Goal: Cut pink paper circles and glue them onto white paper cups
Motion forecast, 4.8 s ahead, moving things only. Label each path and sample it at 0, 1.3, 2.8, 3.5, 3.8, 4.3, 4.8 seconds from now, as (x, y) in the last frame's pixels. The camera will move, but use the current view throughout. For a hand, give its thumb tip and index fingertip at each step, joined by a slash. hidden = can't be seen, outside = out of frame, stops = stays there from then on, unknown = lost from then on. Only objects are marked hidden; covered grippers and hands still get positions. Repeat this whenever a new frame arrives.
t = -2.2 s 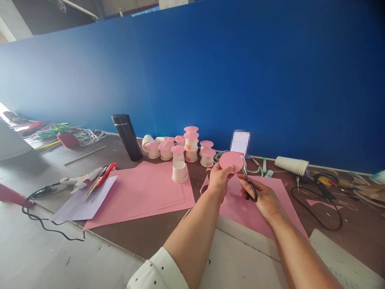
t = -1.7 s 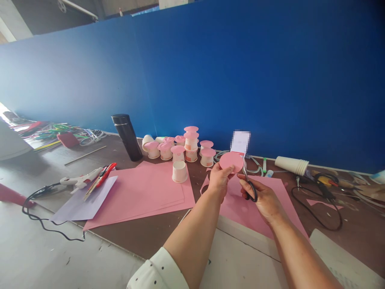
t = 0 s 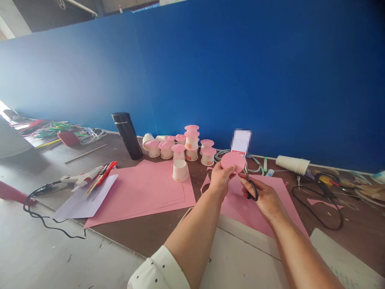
right hand: (241, 178)/(239, 175) (241, 178)/(238, 175) (243, 177)/(242, 176) (241, 179)/(236, 177) (242, 180)/(240, 188) (244, 180)/(244, 193) (243, 180)/(245, 194)

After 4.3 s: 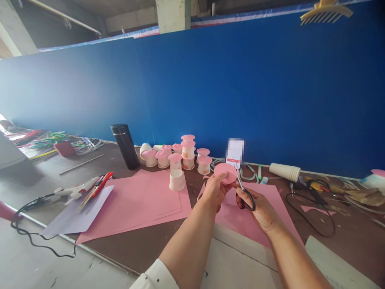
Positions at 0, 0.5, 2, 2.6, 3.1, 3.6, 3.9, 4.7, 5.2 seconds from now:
pink paper circle: (226, 173) (225, 173) (217, 170) stops
left hand: (227, 171)/(227, 172) (228, 172)/(225, 171) (219, 169)/(214, 168) stops
right hand: (237, 189)/(239, 201) (237, 188)/(240, 202) (234, 189)/(231, 187) stops

